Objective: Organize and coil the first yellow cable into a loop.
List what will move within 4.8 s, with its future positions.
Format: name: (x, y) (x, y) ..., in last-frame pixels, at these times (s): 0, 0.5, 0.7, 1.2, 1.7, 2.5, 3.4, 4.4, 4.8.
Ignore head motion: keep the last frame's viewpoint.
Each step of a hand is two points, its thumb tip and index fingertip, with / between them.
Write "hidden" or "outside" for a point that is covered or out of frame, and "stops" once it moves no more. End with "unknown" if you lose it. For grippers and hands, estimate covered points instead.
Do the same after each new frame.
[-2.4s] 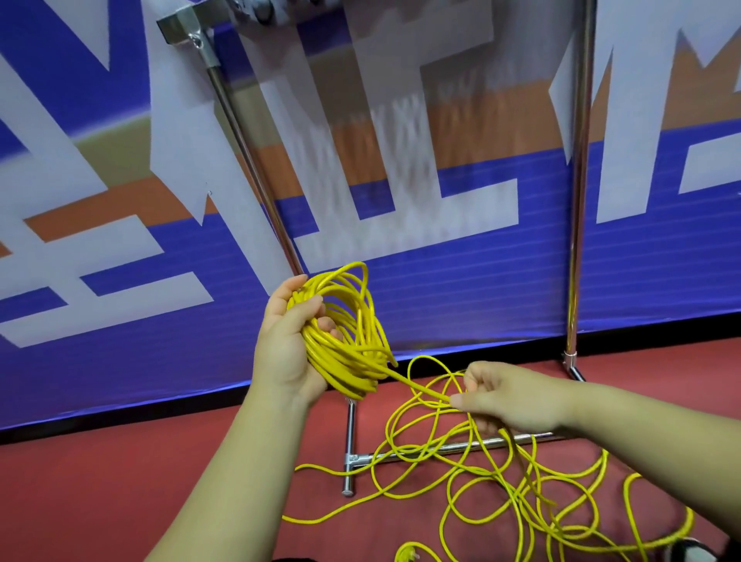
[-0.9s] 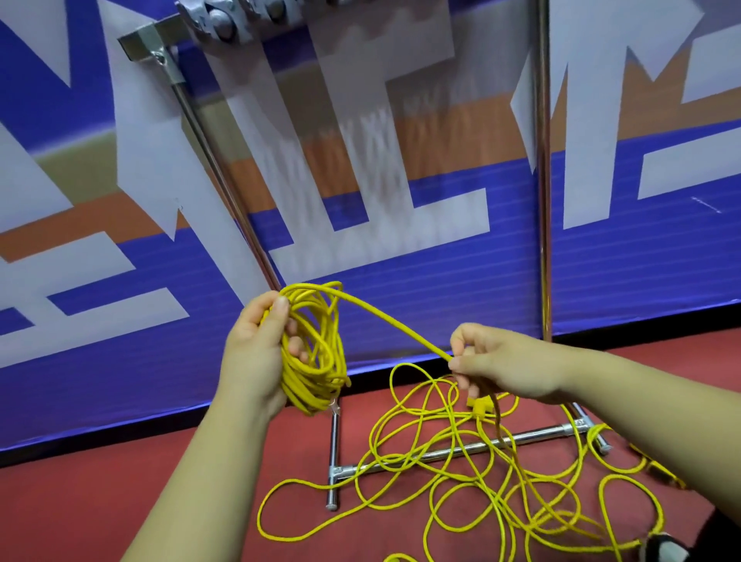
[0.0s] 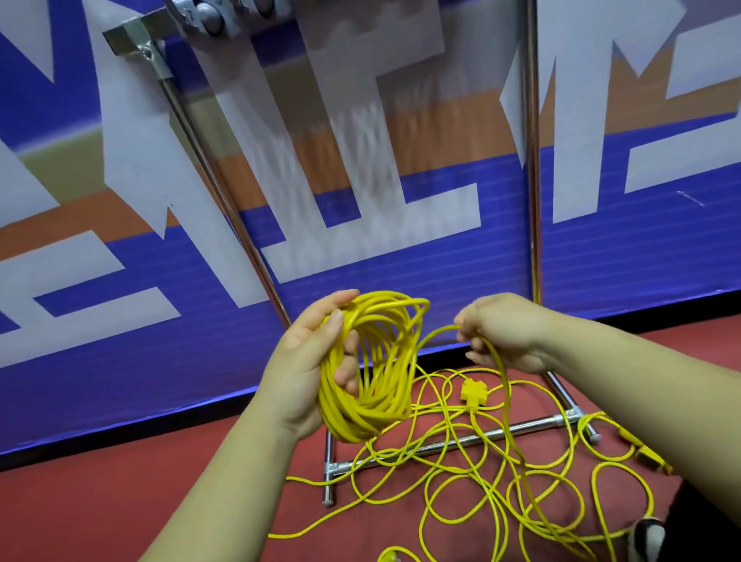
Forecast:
yellow extension cable: (370, 377) (405, 401) (410, 405) (341, 359) (305, 376) (325, 354) (369, 409) (273, 350) (360, 394)
left hand: (345, 313)/(361, 293) (415, 354)/(416, 303) (421, 356)/(437, 320) (319, 312)/(333, 295) (282, 313)/(284, 312) (312, 313)/(294, 294) (399, 354)/(412, 333) (222, 293)/(231, 292) (364, 335)/(368, 336)
right hand: (461, 329)/(453, 328) (433, 317)/(441, 305) (429, 329)/(436, 318) (436, 359)/(440, 347) (421, 335)/(427, 331) (412, 415)/(426, 413) (411, 332)/(421, 320) (434, 358)/(438, 346) (420, 310)/(430, 301)

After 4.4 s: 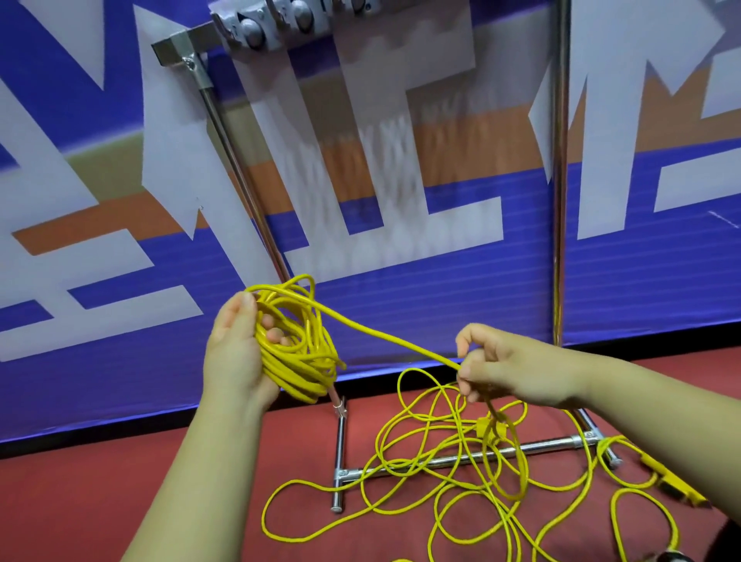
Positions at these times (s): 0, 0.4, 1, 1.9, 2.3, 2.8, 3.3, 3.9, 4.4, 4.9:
yellow extension cable: (299, 353) (381, 402) (445, 417) (390, 387) (353, 410) (345, 370) (406, 406) (403, 385) (357, 359) (336, 362)
left hand: (252, 295)/(261, 294) (387, 343)/(391, 345) (478, 368)/(482, 364) (404, 323)/(406, 324) (349, 340)/(339, 328) (329, 319)/(329, 293) (415, 364)/(407, 311) (387, 323)/(379, 312) (339, 311)/(312, 285) (314, 315)/(305, 287)
right hand: (457, 370)/(461, 358) (445, 322)/(456, 313) (453, 308)/(463, 295) (414, 362)/(433, 354) (455, 317)/(455, 307) (486, 348)/(480, 340) (473, 296)/(471, 288) (444, 379)/(448, 367) (436, 423)/(442, 395) (457, 426)/(447, 397)

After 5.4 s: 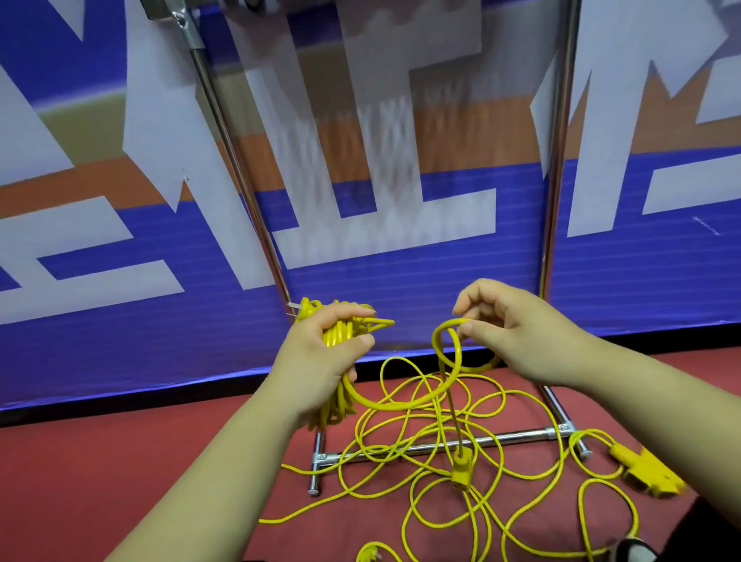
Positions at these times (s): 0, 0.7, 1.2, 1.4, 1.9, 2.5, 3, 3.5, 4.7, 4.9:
yellow extension cable: (343, 369) (405, 371) (397, 358) (376, 351) (360, 353) (369, 363) (389, 362) (381, 360) (382, 372) (388, 377)
left hand: (370, 337)/(374, 312) (432, 336)/(435, 327) (413, 322)/(412, 316) (385, 304)/(385, 296) (363, 299)/(354, 289) (379, 309)/(377, 294) (409, 311)/(406, 303) (400, 305)/(402, 291) (394, 321)/(399, 327) (400, 326)/(405, 332)
right hand: (459, 326)/(457, 315) (455, 309)/(460, 294) (473, 269)/(472, 275) (442, 353)/(447, 336) (394, 389)/(405, 374) (417, 341)/(425, 325) (418, 329)/(423, 316) (417, 339)/(408, 319) (436, 307)/(429, 293) (423, 317)/(413, 309)

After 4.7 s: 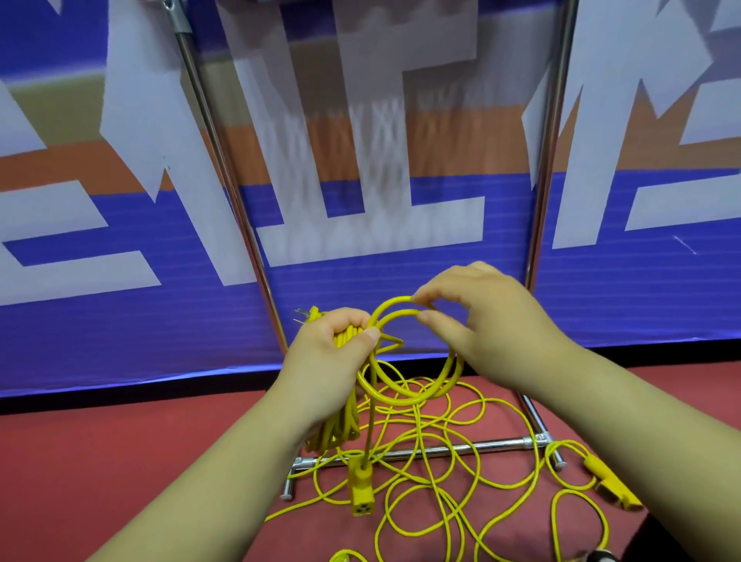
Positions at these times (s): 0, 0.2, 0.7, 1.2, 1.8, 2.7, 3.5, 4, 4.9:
yellow extension cable: (359, 380) (365, 385) (384, 390) (389, 381) (386, 402) (422, 381) (402, 395) (389, 390) (382, 408)
left hand: (374, 327)/(379, 334) (380, 332)/(384, 339) (395, 338)/(400, 327) (395, 335)/(397, 323) (401, 353)/(412, 343) (416, 328)/(421, 308) (408, 346)/(413, 326) (398, 341)/(400, 322) (394, 371)/(402, 359)
right hand: (418, 315)/(411, 300) (404, 324)/(394, 315) (434, 281)/(426, 277) (443, 271)/(436, 265) (412, 344)/(415, 344) (445, 251)/(435, 249) (417, 307)/(413, 305) (447, 275)/(449, 277) (494, 227)/(483, 213)

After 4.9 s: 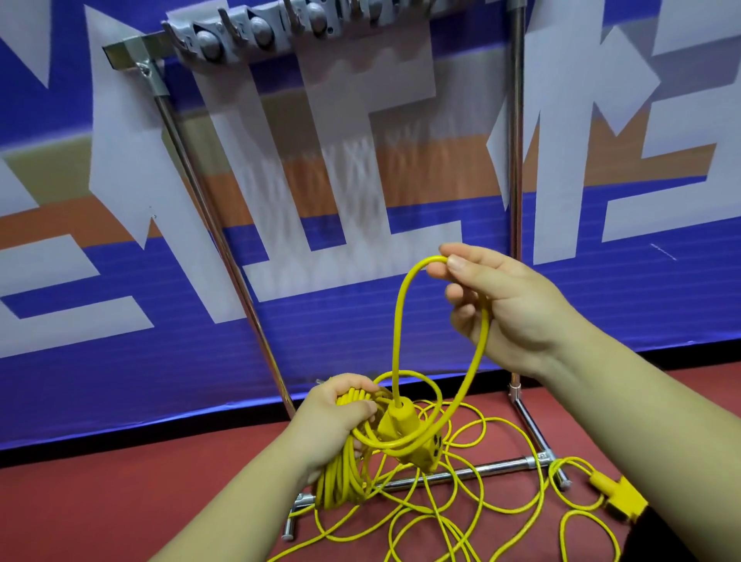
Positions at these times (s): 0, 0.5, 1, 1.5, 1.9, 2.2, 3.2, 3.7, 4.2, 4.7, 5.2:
yellow extension cable: (357, 446) (371, 473) (366, 479) (330, 420) (322, 397) (303, 392) (279, 406) (336, 447) (358, 461) (329, 423) (260, 427)
left hand: (375, 404)/(381, 391) (397, 428)/(403, 408) (381, 421)/(385, 400) (336, 371)/(336, 355) (324, 347)/(321, 328) (300, 344)/(298, 327) (287, 362)/(285, 339) (373, 401)/(383, 382) (390, 411)/(405, 395) (345, 363)/(349, 363) (264, 359)/(259, 343)
right hand: (447, 263)/(436, 250) (441, 280)/(431, 263) (462, 261)/(449, 226) (449, 371)/(449, 366) (381, 428)/(414, 400) (367, 427)/(392, 380) (384, 381)/(407, 373) (386, 363)/(389, 357) (399, 367)/(406, 362) (395, 375)/(412, 364) (415, 362)/(423, 358)

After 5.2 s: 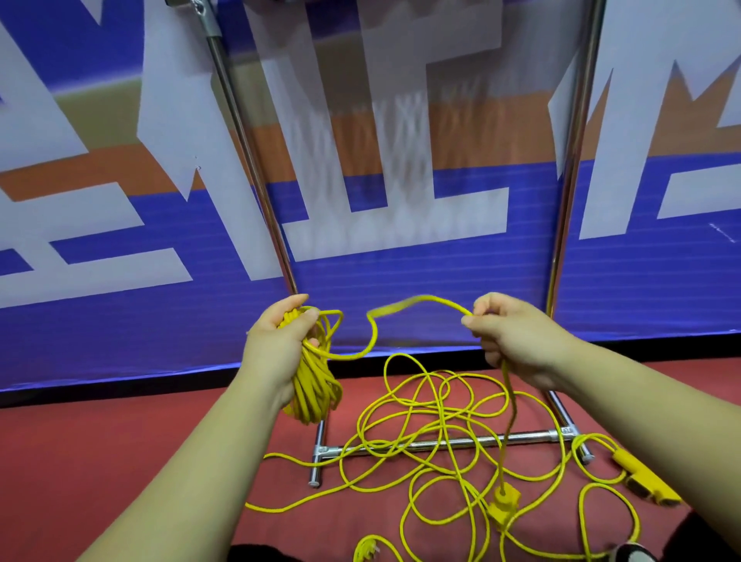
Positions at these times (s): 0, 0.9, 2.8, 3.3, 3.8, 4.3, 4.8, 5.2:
yellow extension cable: (313, 373) (404, 391) (413, 393) (419, 396) (422, 399) (425, 403) (428, 406) (436, 382)
left hand: (315, 310)/(310, 295) (417, 340)/(422, 300) (409, 348)/(423, 352) (392, 366)/(409, 349) unknown
right hand: (465, 323)/(476, 318) (460, 309)/(465, 296) unknown

